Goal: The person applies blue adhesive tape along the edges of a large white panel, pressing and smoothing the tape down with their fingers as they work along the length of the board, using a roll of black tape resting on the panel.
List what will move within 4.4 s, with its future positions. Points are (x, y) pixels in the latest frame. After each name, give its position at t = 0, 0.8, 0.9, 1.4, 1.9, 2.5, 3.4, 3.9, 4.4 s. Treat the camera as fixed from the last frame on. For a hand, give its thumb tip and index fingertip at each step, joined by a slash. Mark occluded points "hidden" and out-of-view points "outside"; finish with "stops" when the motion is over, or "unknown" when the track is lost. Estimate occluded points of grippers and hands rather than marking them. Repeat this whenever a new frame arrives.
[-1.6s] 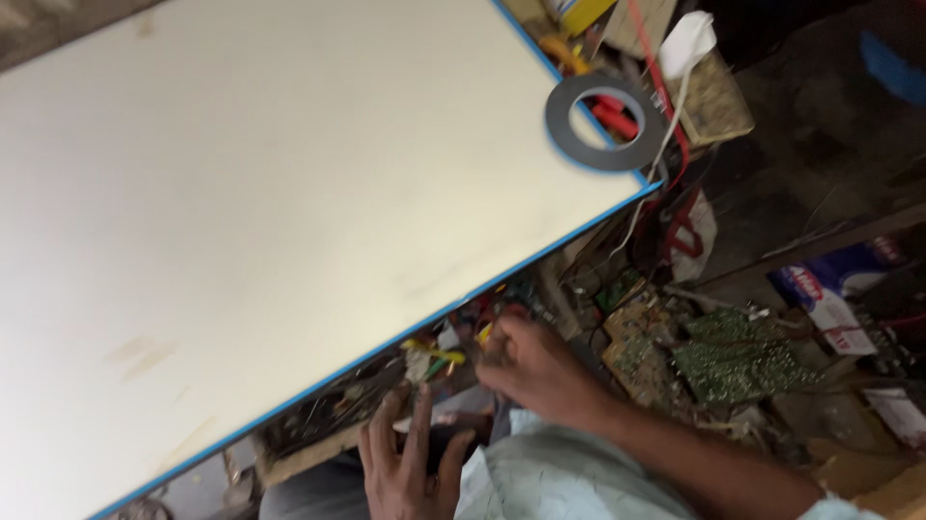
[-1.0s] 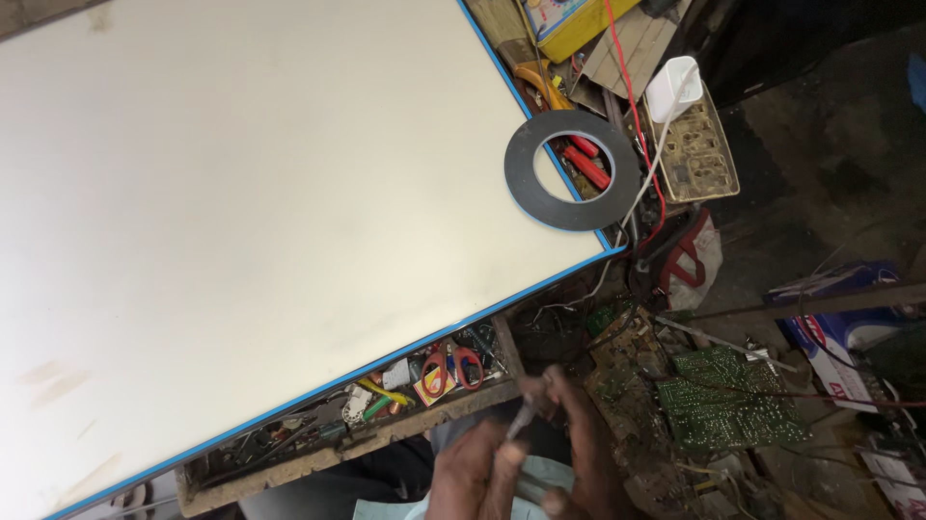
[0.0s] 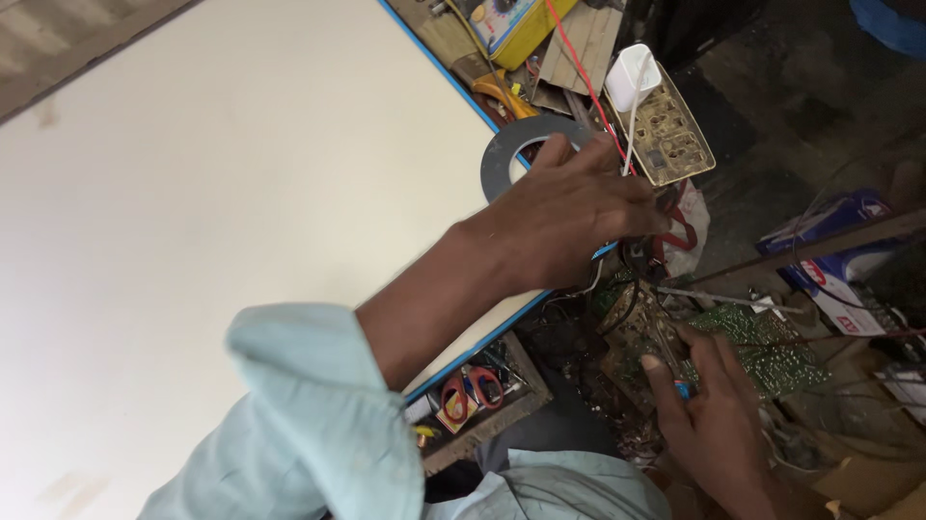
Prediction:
blue-handled cutting pliers: (670, 361) (646, 306) (645, 305) (645, 303) (642, 297) (641, 299) (638, 300) (654, 308) (646, 310)
left hand: (589, 252)/(660, 233) (602, 229)/(626, 251) (607, 233)/(620, 251) (595, 242)/(607, 246) (596, 240)/(603, 243) (602, 239)/(601, 241) (608, 241)/(606, 241) (609, 242)/(606, 245) (612, 251)/(610, 250)
right hand: (651, 363)/(676, 329) (636, 322)/(666, 283) (634, 321)/(665, 282) (636, 322)/(668, 282) (631, 316)/(664, 275) (631, 320)/(664, 279) (631, 321)/(662, 283) (644, 325)/(677, 287) (637, 327)/(672, 295)

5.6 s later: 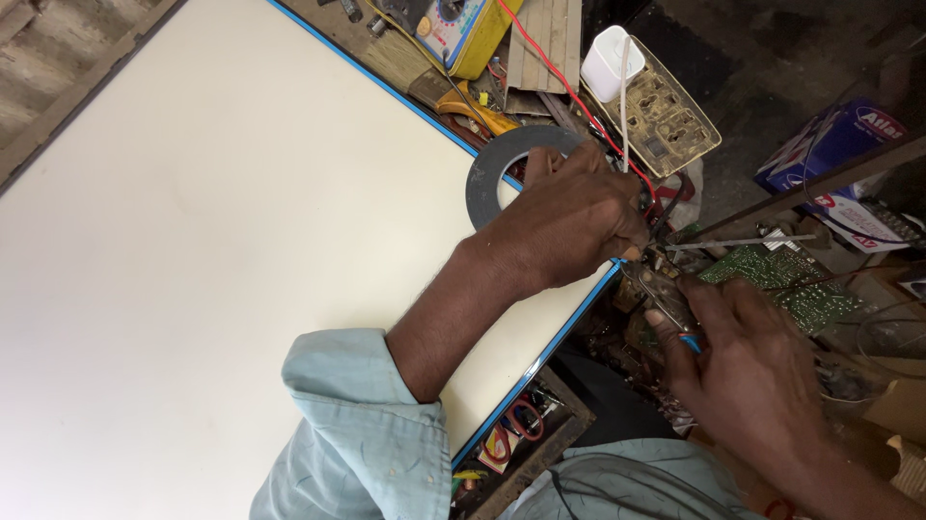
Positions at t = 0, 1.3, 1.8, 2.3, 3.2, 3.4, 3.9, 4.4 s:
black tape roll: (527, 181) (529, 171) (545, 201) (543, 194) (547, 190) (514, 176) (438, 221) (436, 221)
blue-handled cutting pliers: (670, 312) hidden (520, 427) (520, 427) (520, 427) (520, 427) (520, 427) hidden
left hand: (632, 258)/(629, 260) (640, 172)/(643, 161) (539, 271)/(550, 252) (577, 341)/(573, 307) (555, 264)/(539, 247) (553, 262)/(524, 231) (469, 294)/(444, 262) (475, 296)/(438, 240)
right hand: (667, 334)/(689, 281) (573, 482)/(539, 436) (549, 429)/(538, 416) (652, 273)/(637, 249) (657, 201)/(630, 174) (646, 243)/(629, 227) (655, 282)/(622, 262) (651, 279)/(639, 261)

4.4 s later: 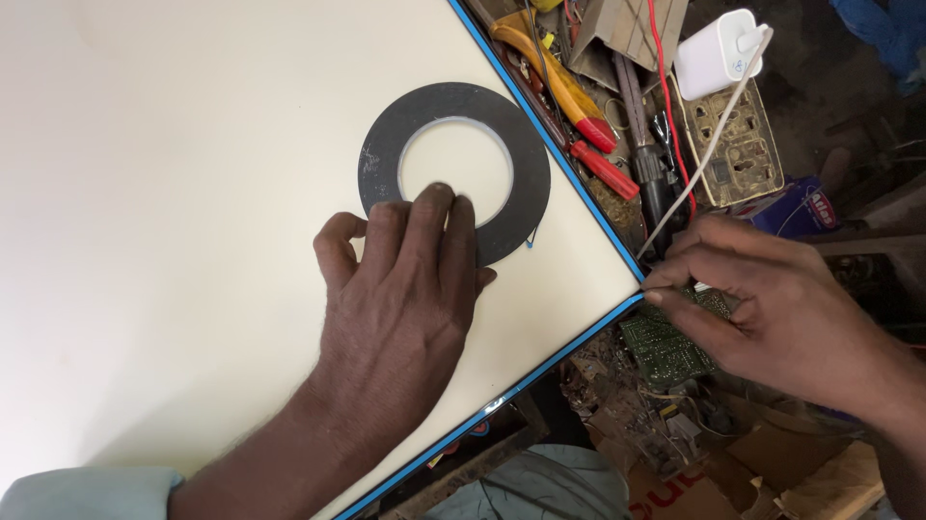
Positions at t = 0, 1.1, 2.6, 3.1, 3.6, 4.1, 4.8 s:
left hand: (481, 279)/(456, 201) (614, 391)/(633, 300) (603, 377)/(622, 299) (614, 316)/(656, 228) (625, 314)/(656, 227) (629, 296)/(648, 211) (632, 294)/(667, 238)
right hand: (662, 307)/(655, 284) (685, 300)/(671, 267) (660, 311)/(654, 297) (675, 317)/(650, 299) (685, 319)/(676, 274) (697, 328)/(695, 291) (692, 331)/(685, 299)

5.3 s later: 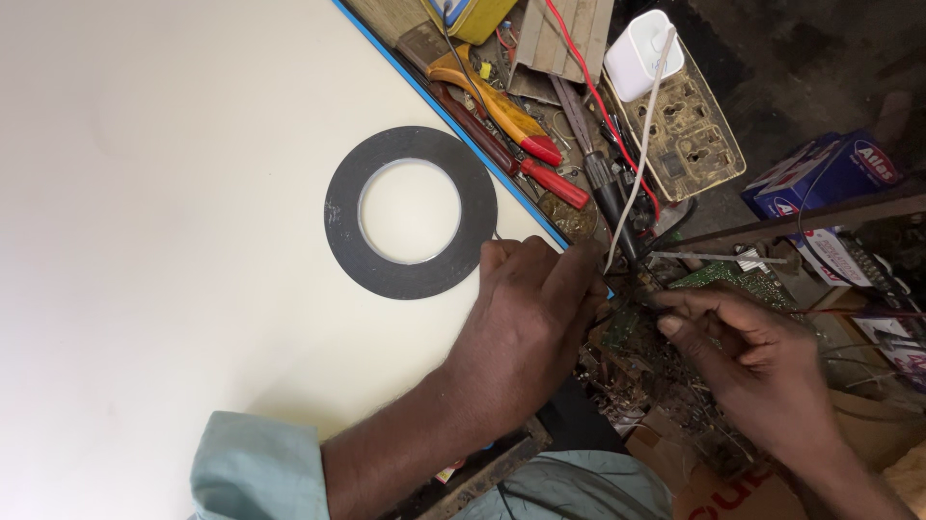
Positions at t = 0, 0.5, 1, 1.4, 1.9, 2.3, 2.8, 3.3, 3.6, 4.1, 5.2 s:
left hand: (596, 303)/(600, 262) (600, 349)/(609, 273) (584, 373)/(601, 303) (587, 377)/(603, 300) (583, 372)/(594, 306) (573, 381)/(579, 317) (562, 398)/(580, 335) (541, 427)/(555, 366) (536, 437)/(553, 373) (526, 461)/(541, 396) (469, 511)/(479, 452)
right hand: (673, 330)/(662, 300) (661, 334)/(658, 297) (629, 330)/(642, 288) (628, 323)/(636, 289) (642, 319)/(636, 280) (627, 307)/(623, 267) (654, 290)/(641, 251) (625, 329)/(616, 311) (617, 324)/(611, 310) (609, 323)/(623, 308) (607, 322)/(617, 319)

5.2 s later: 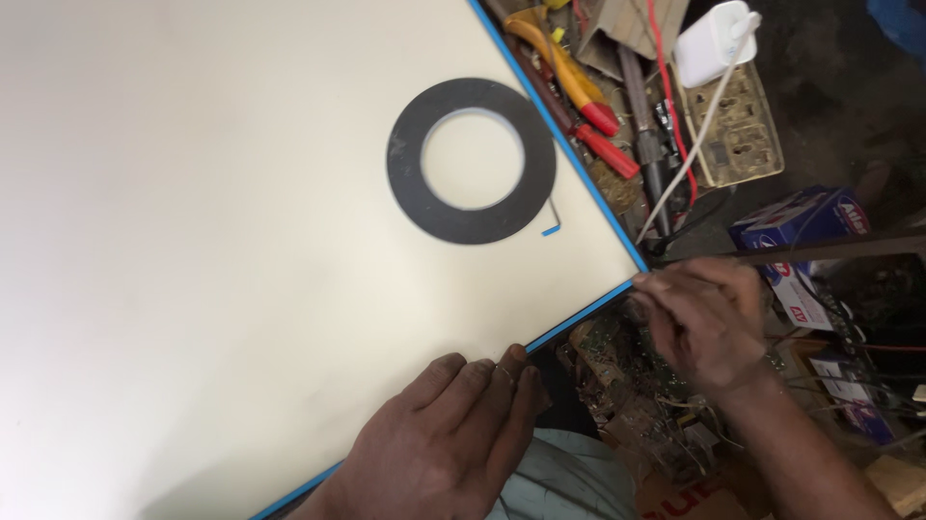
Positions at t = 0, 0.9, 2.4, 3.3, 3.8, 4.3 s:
black tape roll: (472, 160) (472, 160) outside hidden hidden hidden
left hand: (500, 425)/(521, 369) (409, 473)/(402, 443) unknown
right hand: (632, 290)/(651, 280) (572, 325)/(560, 331) outside unknown

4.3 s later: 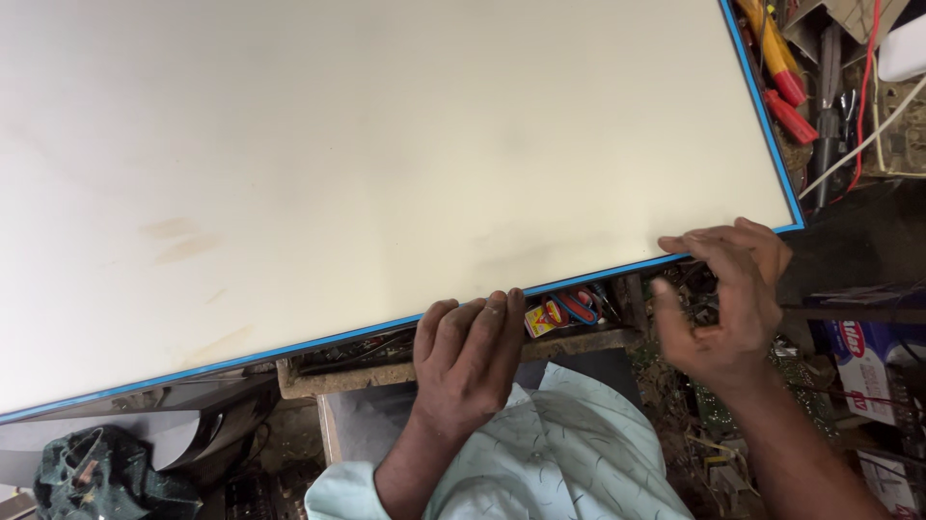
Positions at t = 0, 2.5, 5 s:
left hand: (507, 320)/(514, 289) (194, 332)/(157, 352) outside

